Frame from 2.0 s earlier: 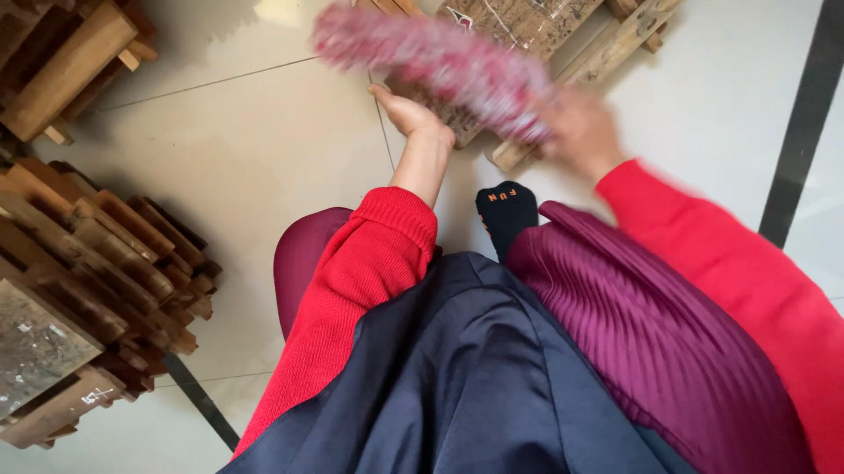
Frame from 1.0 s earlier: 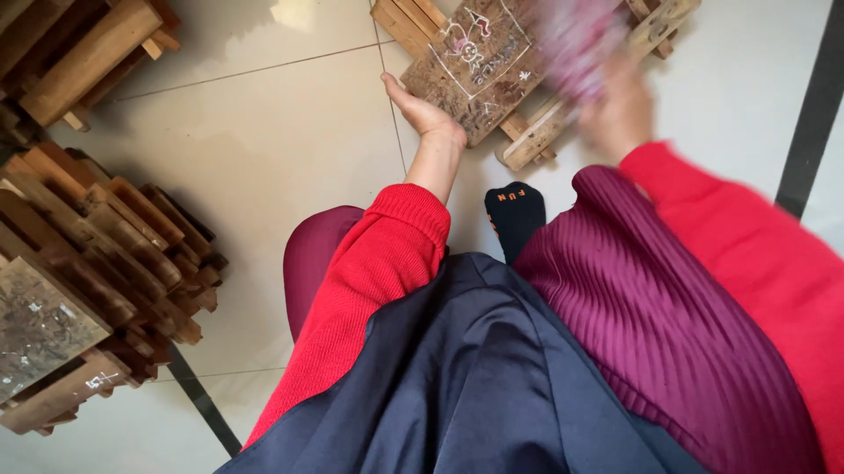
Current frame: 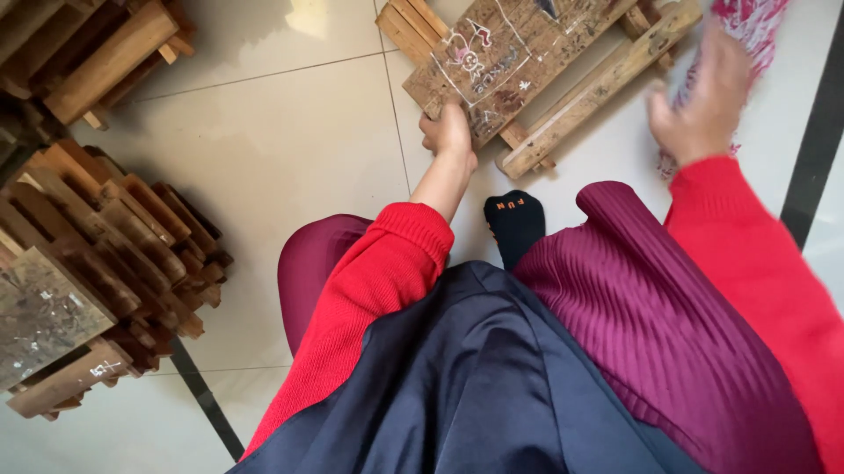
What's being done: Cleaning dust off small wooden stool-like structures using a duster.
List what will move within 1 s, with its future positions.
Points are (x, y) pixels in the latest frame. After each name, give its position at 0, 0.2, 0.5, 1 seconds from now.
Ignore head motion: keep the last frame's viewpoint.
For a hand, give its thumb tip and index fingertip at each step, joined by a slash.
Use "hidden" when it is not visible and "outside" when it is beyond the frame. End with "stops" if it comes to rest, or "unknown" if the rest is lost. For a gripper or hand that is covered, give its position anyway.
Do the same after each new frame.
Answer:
left hand: (456, 93)/(426, 107) (453, 101)/(429, 107) (444, 94)/(433, 106) (422, 92)/(432, 90)
right hand: (672, 83)/(732, 18) (631, 41)/outside (640, 36)/(688, 10) (657, 29)/(646, 24)

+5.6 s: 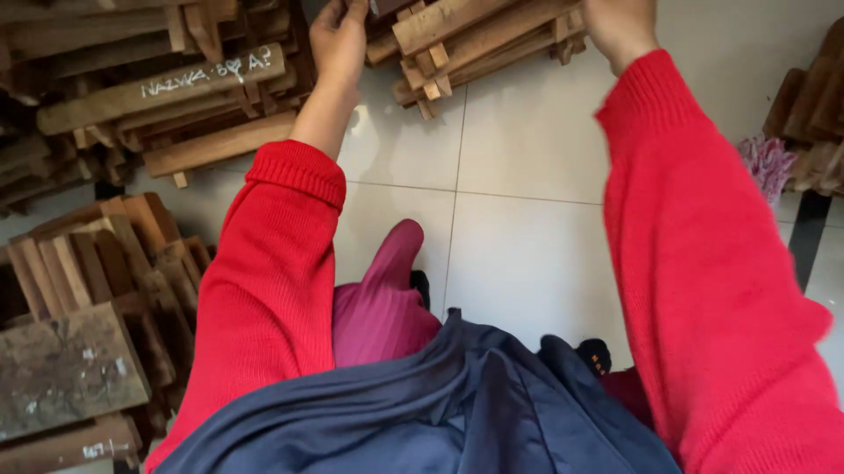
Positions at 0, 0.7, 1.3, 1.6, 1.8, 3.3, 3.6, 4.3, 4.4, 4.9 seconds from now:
pink and white fluffy duster: (765, 169) (765, 169) (765, 169) (765, 169) (765, 169) (765, 169) outside outside (780, 277) (831, 283)
dark brown wooden folding stool: (462, 13) (470, 34) (621, 153) (692, 222) (702, 244) (677, 230) (671, 231) (672, 238) (653, 234) (671, 234)
left hand: outside (376, 26)/(367, 2) (503, 184)/(497, 129) (563, 242)/(562, 195) (571, 256)/(570, 210) (564, 214)/(553, 178) (552, 216)/(562, 193) (559, 220)/(566, 205) stops
right hand: outside (585, 13)/(597, 21) (716, 222)/(713, 197) (767, 294)/(772, 269) (780, 313)/(783, 290) (808, 336)/outside (791, 329)/outside (757, 300)/(797, 274) (704, 306)/(717, 270) (770, 292)/(790, 257)

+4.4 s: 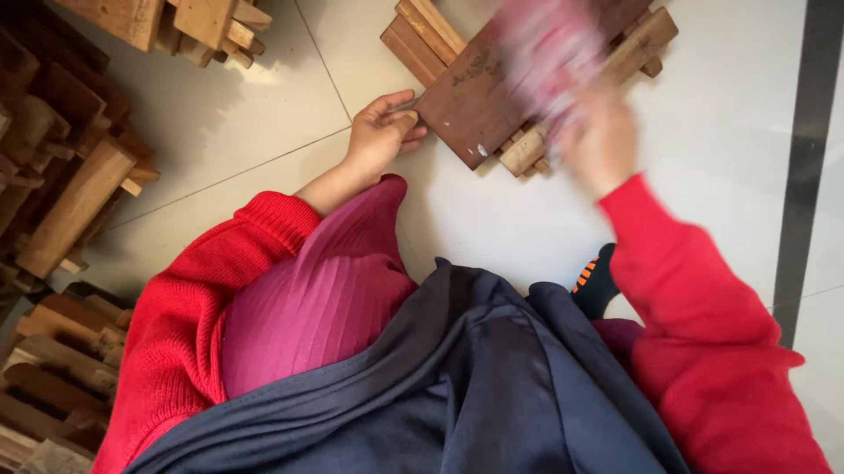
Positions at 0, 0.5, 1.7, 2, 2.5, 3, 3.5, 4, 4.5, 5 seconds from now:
pink and white fluffy duster: (554, 53) (614, 28) (603, 39) (471, 73) (446, 114) (496, 72) (706, 36) (725, 16) stops
dark brown wooden folding stool: (508, 76) (524, 65) (522, 68) (538, 53) (534, 52) (535, 54) (524, 58) (516, 64) (509, 69) (516, 70)
left hand: (412, 117)/(412, 95) (417, 119)/(415, 100) (417, 115)/(414, 99) (416, 123)/(418, 109) (346, 83)/(405, 99) (340, 73)/(412, 97) (352, 77)/(408, 98) (400, 108)/(416, 107) (403, 123)/(396, 124) (398, 122)/(404, 126)
right hand: (577, 122)/(562, 77) (639, 68)/(634, 19) (621, 88)/(619, 36) (576, 149)/(554, 112) (559, 186)/(532, 153) (572, 167)/(554, 132) (703, 95)/(724, 35) unknown

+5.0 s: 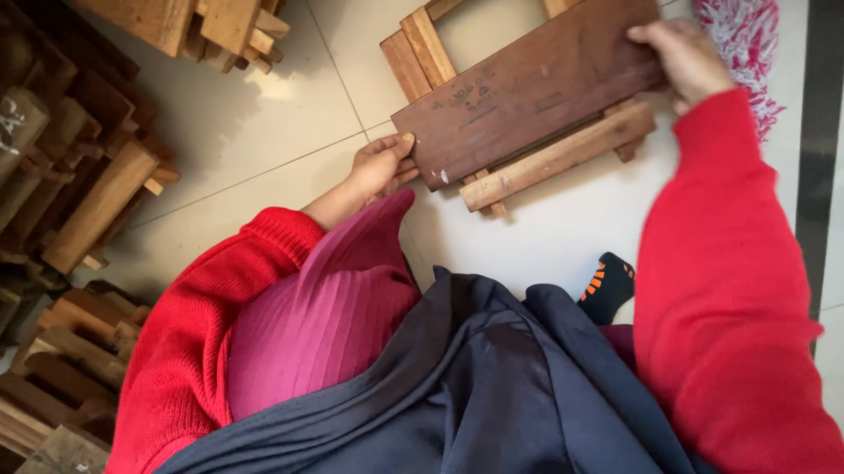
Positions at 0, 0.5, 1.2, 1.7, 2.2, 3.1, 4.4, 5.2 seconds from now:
pink and white fluffy duster: (741, 42) (741, 42) (741, 42) (741, 42) (741, 42) (637, 42) (581, 54) (661, 49)
dark brown wooden folding stool: (527, 92) (521, 84) (502, 60) (521, 81) (495, 87) (491, 78) stops
left hand: (409, 137)/(413, 141) (445, 132)/(447, 122) (452, 78)/(486, 62) (429, 125)/(459, 141) (412, 123)/(414, 125) (395, 111)/(393, 114) (399, 121)/(399, 103) (397, 118)/(396, 110)

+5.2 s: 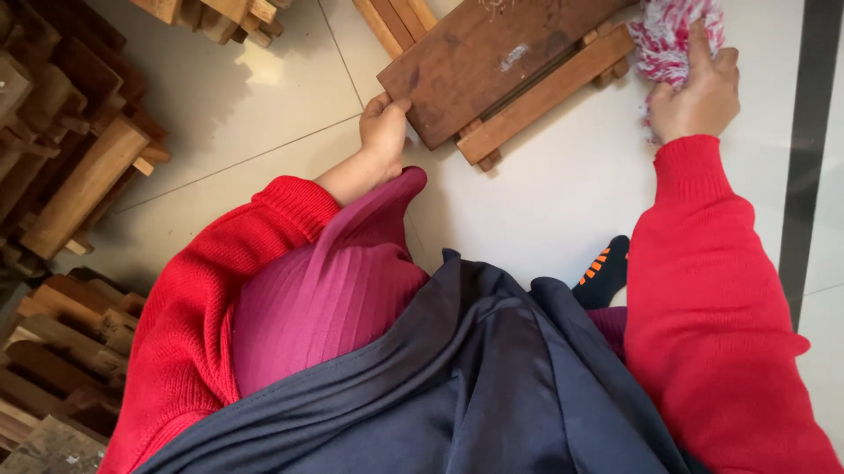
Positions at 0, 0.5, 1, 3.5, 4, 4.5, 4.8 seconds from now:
pink and white fluffy duster: (675, 37) outside stops
orange-brown wooden folding stool: (165, 9) (165, 9) (165, 9) (165, 9) (165, 9) (165, 9) outside
right hand: (669, 92)/(697, 28) (594, 38)/outside unknown

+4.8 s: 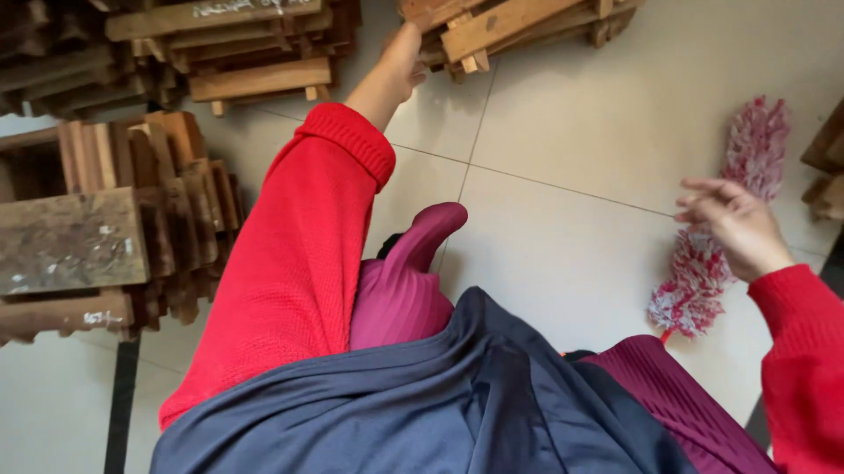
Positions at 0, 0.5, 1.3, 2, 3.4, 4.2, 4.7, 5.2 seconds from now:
pink and white fluffy duster: (732, 211) (732, 211) (732, 211) (727, 199) (783, 310) (612, 253) (576, 268) (563, 276)
orange-brown wooden folding stool: (481, 13) (467, 6) outside (560, 170) (637, 251) (653, 213) (645, 216) (643, 213)
left hand: (429, 16)/(426, 25) outside/(400, 31) outside (513, 171)/(511, 162) (582, 284)/(552, 282) (525, 227)/(533, 225) (525, 216)/(530, 210) (516, 221)/(523, 218)
right hand: (698, 199)/(691, 183) (702, 221)/(693, 210) (701, 295)/(775, 277) (692, 291)/(722, 280) (770, 349)/(816, 335) (683, 346)/(702, 313) (652, 359)/(667, 327) (646, 359)/(662, 326)

